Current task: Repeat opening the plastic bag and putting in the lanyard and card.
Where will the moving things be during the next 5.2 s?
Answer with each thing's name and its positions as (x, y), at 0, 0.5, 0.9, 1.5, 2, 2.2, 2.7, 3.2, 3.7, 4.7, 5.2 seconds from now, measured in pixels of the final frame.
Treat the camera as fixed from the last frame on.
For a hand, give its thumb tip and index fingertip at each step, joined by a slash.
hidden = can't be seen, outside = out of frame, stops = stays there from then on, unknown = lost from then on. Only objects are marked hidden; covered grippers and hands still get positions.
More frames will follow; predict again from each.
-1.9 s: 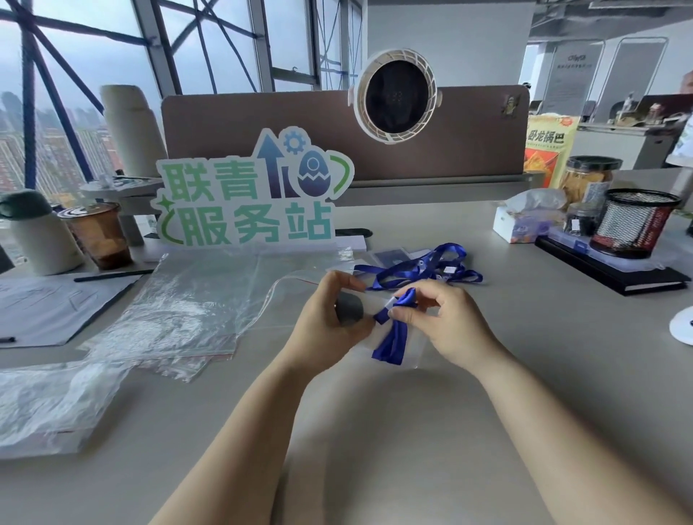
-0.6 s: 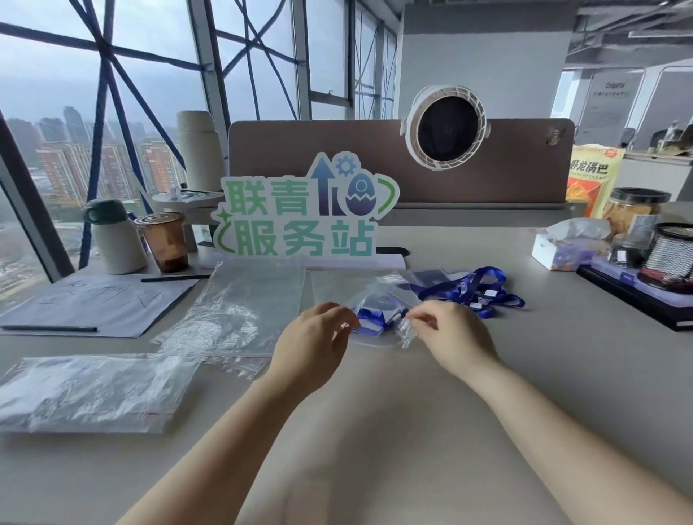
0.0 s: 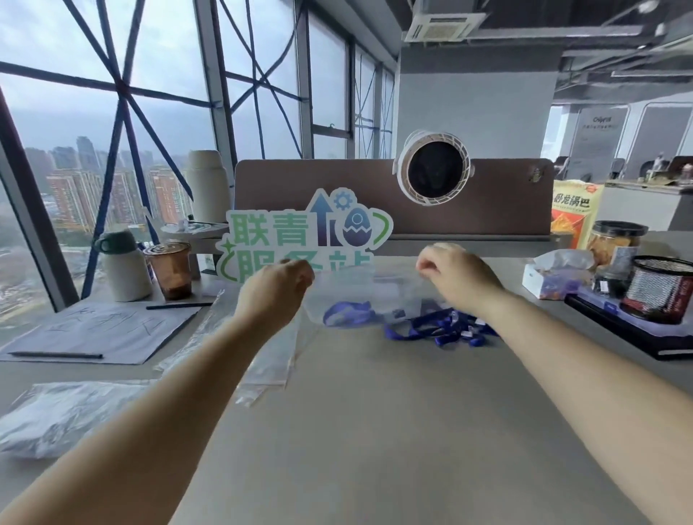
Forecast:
clear zip plastic bag: (366, 298) (390, 253) (384, 277) (396, 332) (389, 369) (388, 366) (393, 366) (395, 381) (393, 369) (391, 392) (395, 386)
pale card with blue lanyard: (363, 316) (380, 324) (376, 352) (388, 312) (384, 323) stops
left hand: (305, 274)/(310, 278) (310, 162)/(320, 165) (322, 178)/(329, 179) (325, 350)/(332, 352) (359, 411)/(362, 378) (374, 383)/(372, 346) (383, 349)/(375, 323) (378, 328)/(376, 309) (380, 346)/(381, 322) (401, 467)/(404, 429) (408, 473)/(406, 424)
right hand: (426, 265)/(423, 271) (452, 157)/(448, 159) (452, 192)/(451, 184) (466, 362)/(462, 361) (415, 405)/(417, 368) (408, 369)/(414, 333) (394, 349)/(404, 321) (387, 328)/(389, 308) (398, 338)/(396, 314) (420, 463)/(402, 426) (415, 472)/(403, 427)

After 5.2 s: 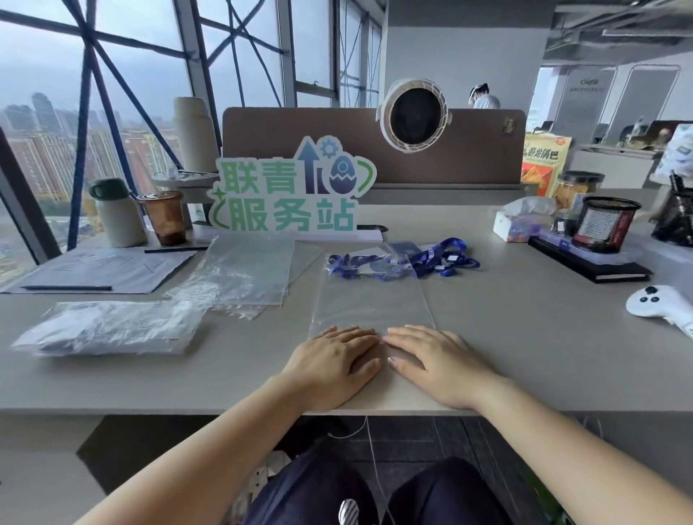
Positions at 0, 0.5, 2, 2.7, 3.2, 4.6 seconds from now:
pale card with blue lanyard: (368, 265) (368, 265) (368, 265) (368, 265) (368, 265) (367, 280)
left hand: (382, 356)/(382, 328) (350, 347)/(346, 320) (312, 332)/(317, 334) (313, 332)/(320, 335) (318, 311)/(321, 312) (328, 296)/(331, 294)
right hand: (388, 357)/(380, 330) (407, 349)/(387, 325) (366, 337)/(371, 337) (439, 338)/(441, 340) (440, 304)/(441, 307) (415, 290)/(411, 288)

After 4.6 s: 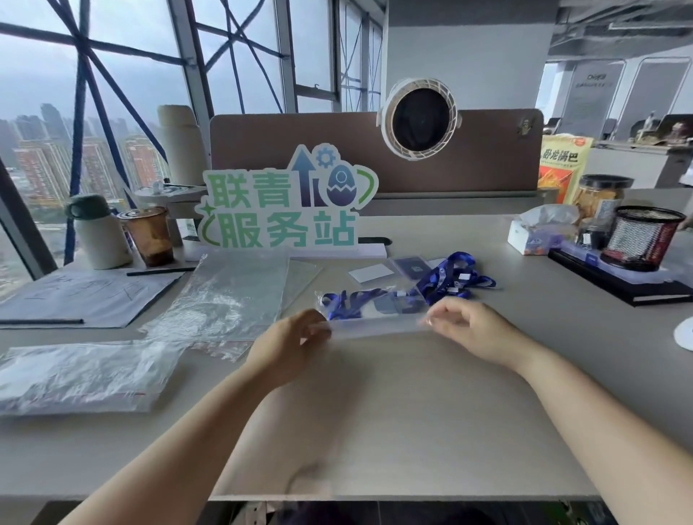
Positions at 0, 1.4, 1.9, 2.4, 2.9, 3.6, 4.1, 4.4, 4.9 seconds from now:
clear zip plastic bag: (375, 312) (264, 302) (163, 373) (106, 384) stops
pale card with blue lanyard: (370, 303) (223, 300) (87, 385) hidden hidden hidden hidden hidden hidden
clear zip plastic bag: (233, 294) (233, 294) (233, 294) (225, 296) (243, 293) (345, 281) (351, 284) stops
left hand: (325, 331)/(327, 330) (169, 284)/(142, 279) (26, 357)/(34, 355) (145, 310)/(148, 297) (242, 332)/(238, 306) (375, 298)/(371, 284) (385, 304)/(384, 295) (394, 315)/(393, 298) (405, 319)/(396, 308)
right hand: (425, 326)/(420, 323) (289, 286)/(298, 275) (141, 347)/(164, 322) (251, 318)/(248, 313) (289, 300)/(286, 305) (418, 280)/(415, 294) (418, 296)/(431, 291) (418, 288)/(415, 290) (405, 298)/(401, 297)

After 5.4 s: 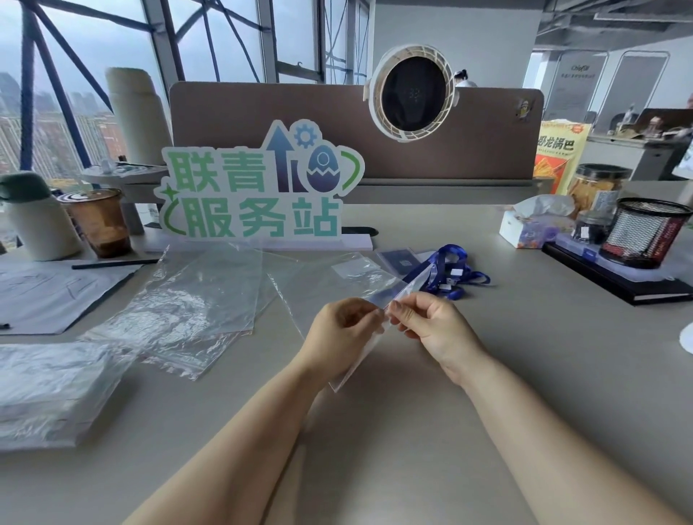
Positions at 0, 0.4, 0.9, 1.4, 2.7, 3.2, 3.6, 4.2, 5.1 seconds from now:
clear zip plastic bag: (336, 292) (337, 293) (331, 284) (284, 282) (273, 287) stops
dark blue card in clear holder: (401, 261) (401, 261) (401, 261) (401, 261) (401, 261) (396, 267) (390, 283) (390, 314) (395, 300)
blue lanyard: hidden hidden hidden (403, 294) (449, 316) (446, 315) (445, 313) (444, 335) (434, 352)
bunch of blue lanyards: (449, 271) (449, 271) (449, 271) (449, 271) (453, 256) (466, 269) stops
left hand: (379, 309)/(386, 319) (383, 310)/(385, 324) (348, 305)/(356, 309) (265, 264)/(271, 258) (382, 276)/(379, 266) (414, 280)/(399, 276) (420, 296)/(393, 290) (413, 331)/(390, 322) (388, 291)/(400, 300)
right hand: (388, 302)/(387, 309) (388, 301)/(383, 312) (386, 311)/(389, 329) (397, 296)/(393, 300) (447, 277)/(447, 273) (471, 212)/(456, 212) (451, 241)/(456, 247) (450, 290)/(445, 283) (410, 304)/(416, 299)

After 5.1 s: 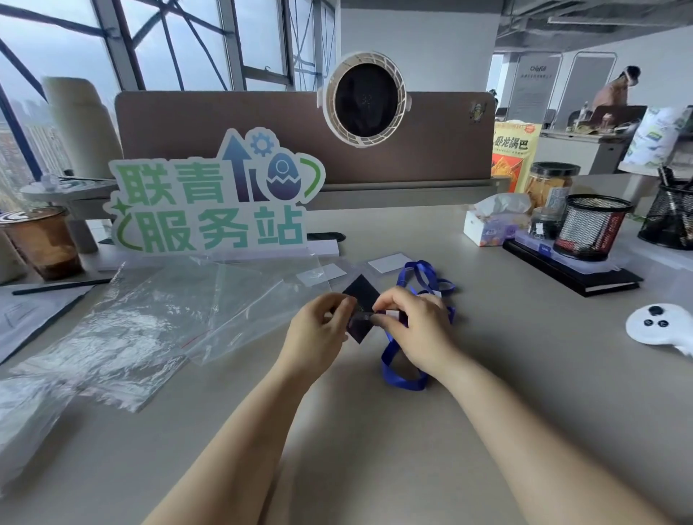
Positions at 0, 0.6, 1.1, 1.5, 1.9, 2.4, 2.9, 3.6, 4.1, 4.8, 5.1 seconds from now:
dark blue card in clear holder: (361, 307) (301, 284) (326, 287) (322, 284) (312, 288) (330, 294) (340, 293) (335, 294) (338, 306) (339, 300) (344, 303)
blue lanyard: (401, 357) (399, 287) (387, 289) (375, 283) (398, 244) (371, 341) (377, 348) (371, 320) (360, 304) (355, 289) (365, 293)
bunch of blue lanyards: (426, 281) (421, 276) (467, 285) (444, 284) stops
left hand: (347, 301)/(360, 309) (286, 274)/(289, 280) (311, 280)/(315, 286) (302, 276)/(309, 284) (291, 284)/(298, 291) (307, 293)/(306, 275) (311, 280)/(309, 282) (307, 284)/(297, 294) (316, 286)/(310, 291) (320, 284)/(310, 294) (325, 286)/(317, 293)
right hand: (371, 312)/(377, 306) (418, 304)/(416, 290) (402, 253)/(394, 257) (375, 288)/(373, 285) (413, 239)/(402, 240) (377, 317)/(367, 273) (370, 334)/(365, 332) (370, 294)/(378, 289) (374, 312)/(371, 314) (361, 299)/(370, 302) (363, 302)/(385, 292)

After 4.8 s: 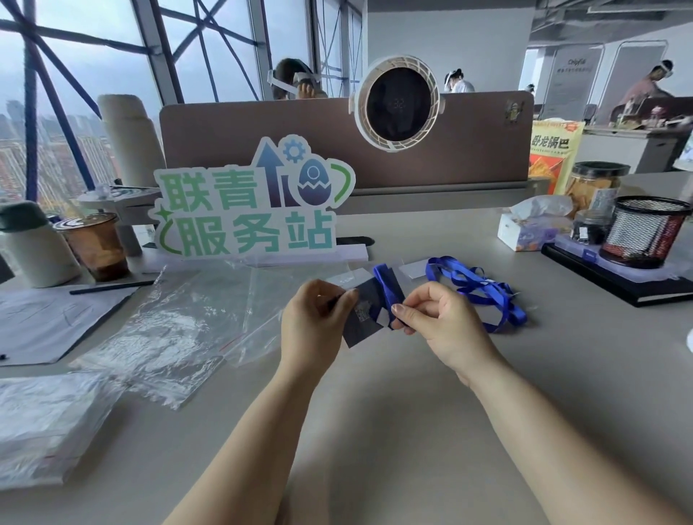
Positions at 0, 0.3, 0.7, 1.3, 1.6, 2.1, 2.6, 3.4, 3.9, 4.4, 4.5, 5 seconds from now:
clear zip plastic bag: (254, 306) (254, 306) (254, 306) (254, 306) (225, 294) (239, 301) (256, 294) (295, 294) (299, 299) (316, 259) (320, 239) (344, 241)
dark blue card in clear holder: (370, 306) (375, 309) (371, 319) (311, 333) (320, 323) (345, 301) (317, 337) (327, 309) (315, 316) (320, 296) (322, 305) (342, 320)
blue lanyard: (386, 294) (396, 299) (394, 311) (334, 322) (342, 314) (369, 295) (341, 320) (341, 306) (336, 312) (347, 291) (347, 301) (378, 324)
left hand: (352, 290)/(342, 300) (357, 292)/(349, 299) (355, 299)/(333, 289) (267, 344)/(258, 322) (238, 316)/(240, 317) (252, 336)/(264, 325) (256, 341)/(281, 290) (275, 340)/(304, 300) (282, 365)/(292, 333) (223, 208)/(234, 210) (210, 155)/(225, 160) (227, 93)/(252, 99)
right hand: (393, 306)/(402, 309) (395, 309)/(417, 299) (390, 319)/(390, 313) (328, 327)/(333, 326) (338, 320)/(343, 320) (365, 302)/(371, 298) (337, 327)/(342, 324) (345, 308)/(345, 307) (386, 311)/(354, 306) (379, 204)/(374, 211) (381, 161)/(378, 165) (412, 93)/(410, 72)

